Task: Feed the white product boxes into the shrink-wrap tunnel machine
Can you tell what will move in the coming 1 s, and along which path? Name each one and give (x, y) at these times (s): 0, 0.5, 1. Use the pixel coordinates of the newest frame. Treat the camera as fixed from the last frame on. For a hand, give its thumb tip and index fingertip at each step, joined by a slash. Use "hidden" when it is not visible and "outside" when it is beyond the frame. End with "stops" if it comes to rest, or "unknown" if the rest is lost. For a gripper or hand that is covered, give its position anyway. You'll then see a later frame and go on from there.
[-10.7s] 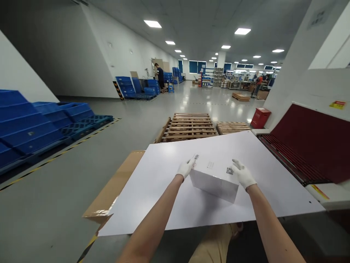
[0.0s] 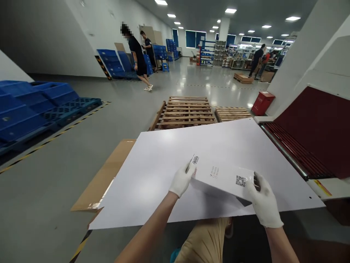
left hand: (195, 165)/(195, 159) (207, 170)/(198, 162) (193, 161)/(195, 156)

